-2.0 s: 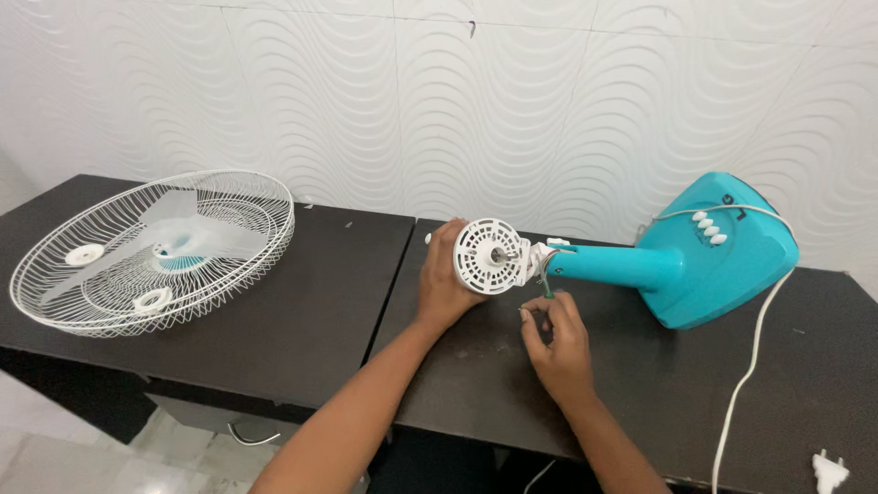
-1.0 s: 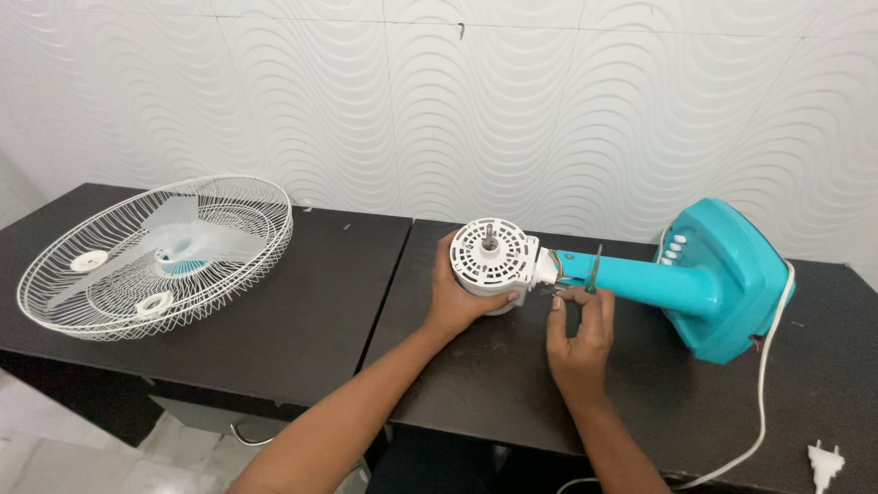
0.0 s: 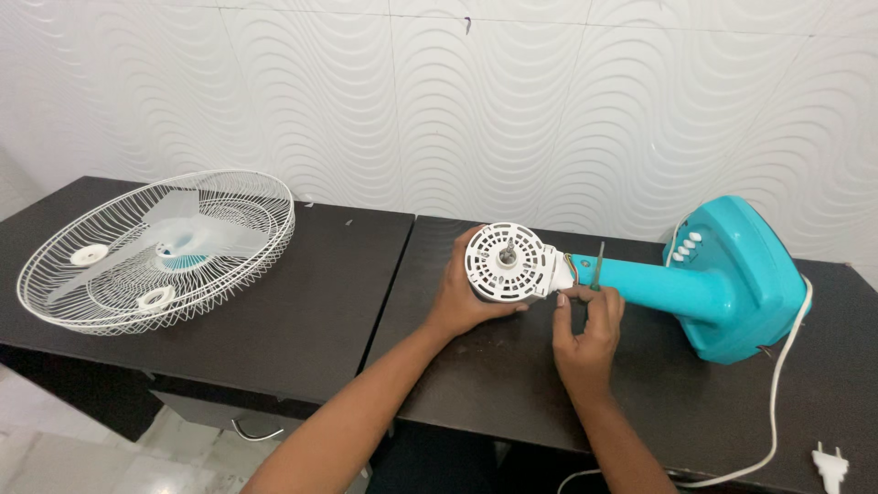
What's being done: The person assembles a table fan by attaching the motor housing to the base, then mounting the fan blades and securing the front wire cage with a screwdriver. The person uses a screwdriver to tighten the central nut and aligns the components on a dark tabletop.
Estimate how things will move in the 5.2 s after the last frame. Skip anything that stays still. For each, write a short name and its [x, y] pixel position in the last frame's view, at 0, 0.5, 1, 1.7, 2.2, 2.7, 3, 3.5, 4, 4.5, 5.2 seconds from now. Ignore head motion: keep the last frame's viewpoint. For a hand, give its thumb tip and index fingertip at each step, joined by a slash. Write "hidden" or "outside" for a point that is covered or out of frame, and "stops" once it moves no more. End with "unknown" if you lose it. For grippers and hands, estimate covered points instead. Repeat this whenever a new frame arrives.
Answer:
green-handled screwdriver: [597, 276] [595, 277] [600, 277] [596, 232] [600, 236] [598, 234] [583, 236] [584, 234] [588, 234] [632, 221] [544, 267]
left hand: [525, 309]/[484, 226] [534, 305]/[486, 231] [535, 312]/[486, 236] [536, 307]/[486, 225] [532, 309]/[492, 230] [525, 304]/[488, 219] [536, 309]/[478, 206] [524, 318]/[505, 225] stops
right hand: [561, 300]/[568, 296] [558, 302]/[566, 297] [562, 299]/[569, 296] [572, 258]/[580, 252] [578, 264]/[584, 254] [575, 263]/[584, 255] [565, 267]/[571, 259] [569, 269]/[573, 263] [570, 266]/[575, 263] [604, 247]/[604, 244] [513, 296]/[519, 287]

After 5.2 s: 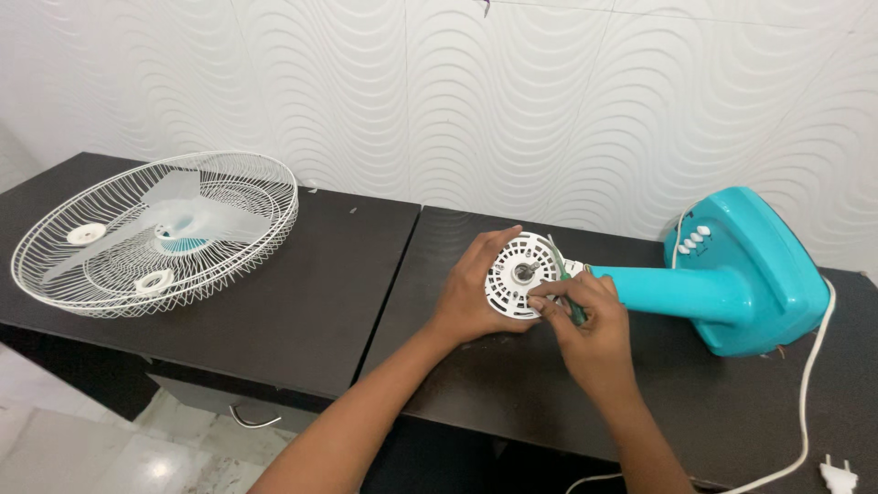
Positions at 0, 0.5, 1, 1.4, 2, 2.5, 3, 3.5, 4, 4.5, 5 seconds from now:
green-handled screwdriver: [565, 276] [557, 281] [556, 281] [551, 281] [539, 261] stops
right hand: [530, 305]/[537, 296] [523, 299]/[529, 293] [529, 297]/[527, 291] [535, 303]/[526, 287] [529, 291]/[517, 275] [530, 290]/[516, 275] [527, 285]/[521, 275] [525, 282]/[519, 273] [528, 288]/[518, 272] [519, 285]/[519, 275] [524, 291]/[520, 276]

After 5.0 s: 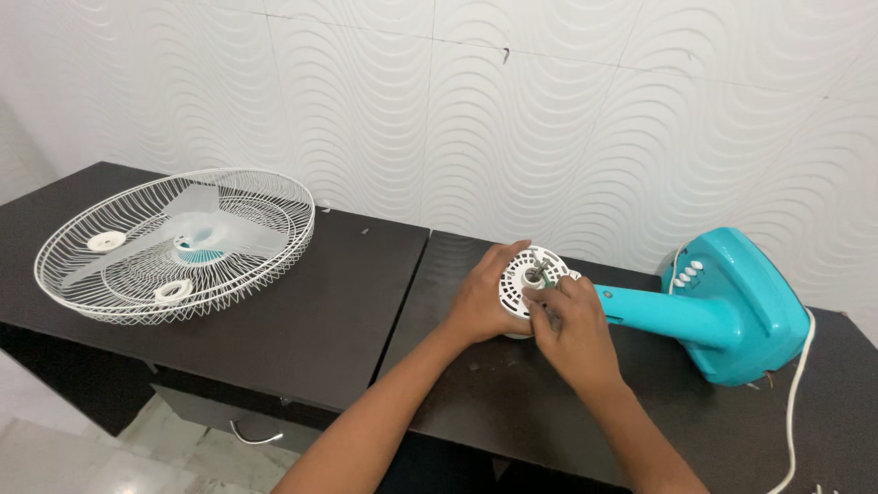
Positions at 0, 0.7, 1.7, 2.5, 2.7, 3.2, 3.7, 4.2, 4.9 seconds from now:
teal table fan body with white motor: [652, 312] [655, 313] [656, 315] [663, 311] [664, 313] [660, 310] [658, 310] [658, 311] [671, 310]
green-handled screwdriver: [546, 276] [551, 284] [563, 282] [553, 253] [552, 252] [547, 255] [546, 254] [550, 254] [537, 268]
right hand: [532, 306]/[528, 291] [539, 317]/[529, 287] [553, 304]/[547, 288] [540, 262]/[546, 248] [540, 262]/[545, 247] [535, 266]/[544, 251] [533, 267]/[541, 253] [537, 267]/[544, 254] [548, 253]/[538, 229]

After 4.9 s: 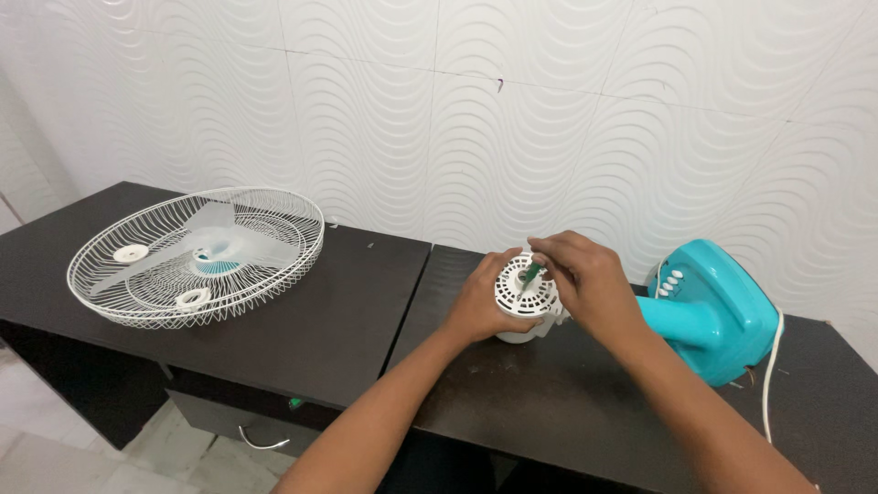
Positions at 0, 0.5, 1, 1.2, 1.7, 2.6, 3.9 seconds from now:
teal table fan body with white motor: [654, 314] [671, 313] [689, 309] [697, 303] [686, 315] [610, 312] [615, 316]
right hand: [540, 261]/[531, 239] [544, 257]/[567, 258] [556, 265]/[547, 239] [547, 260]/[562, 254] [543, 250]/[543, 242] [544, 261]/[548, 250] [531, 252]/[554, 246]

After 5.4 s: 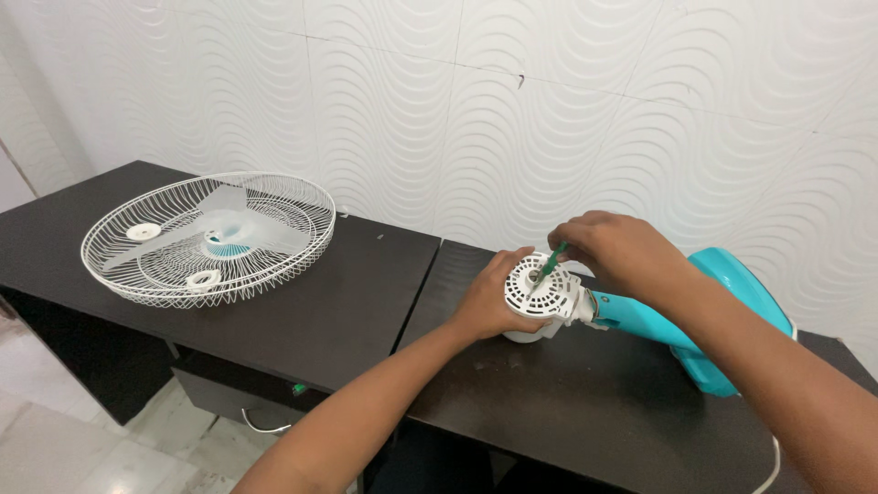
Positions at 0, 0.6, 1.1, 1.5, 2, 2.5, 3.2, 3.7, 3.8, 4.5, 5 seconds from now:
teal table fan body with white motor: [641, 320] [641, 327] [634, 329] [708, 298] [698, 318] [698, 320] [700, 319] [697, 320] [704, 318] [714, 294] [716, 298]
green-handled screwdriver: [550, 265] [546, 279] [538, 284] [554, 290] [561, 293] [552, 288] [538, 287] [543, 284] stops
right hand: [567, 257]/[558, 245] [567, 285]/[553, 275] [555, 276]/[544, 258] [568, 286]/[584, 278] [572, 298]/[569, 284] [560, 289]/[565, 281] [548, 286]/[553, 276] [545, 276]/[569, 278] [549, 280]/[568, 271] [570, 306]/[555, 290] [557, 289]/[570, 289]

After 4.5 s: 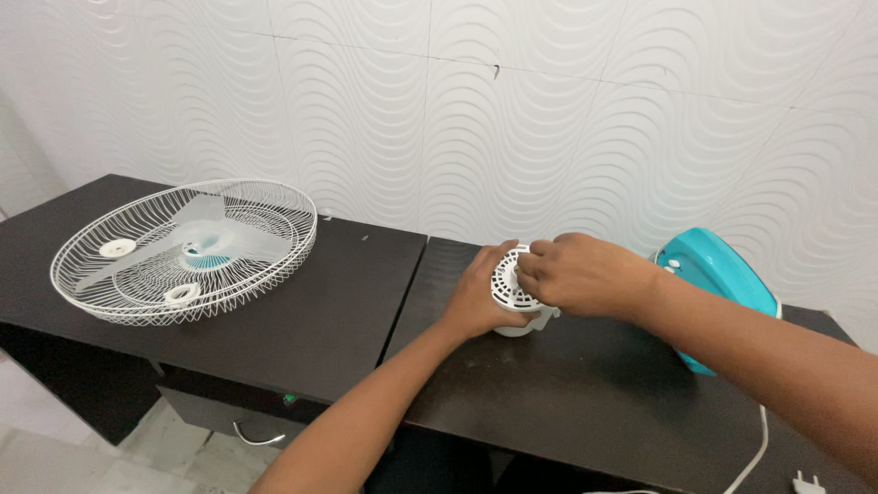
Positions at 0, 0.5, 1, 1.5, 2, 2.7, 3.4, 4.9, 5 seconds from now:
teal table fan body with white motor: [697, 274] [699, 278] [635, 318] [695, 279] [637, 321] [696, 276] [633, 318] stops
right hand: [555, 296]/[540, 281] [542, 280]/[555, 279] [567, 281]/[538, 267] [551, 293]/[556, 285] [553, 287]/[548, 272] [546, 293]/[535, 285] [551, 288]/[546, 254] [567, 284]/[531, 272] [566, 281]/[528, 271]

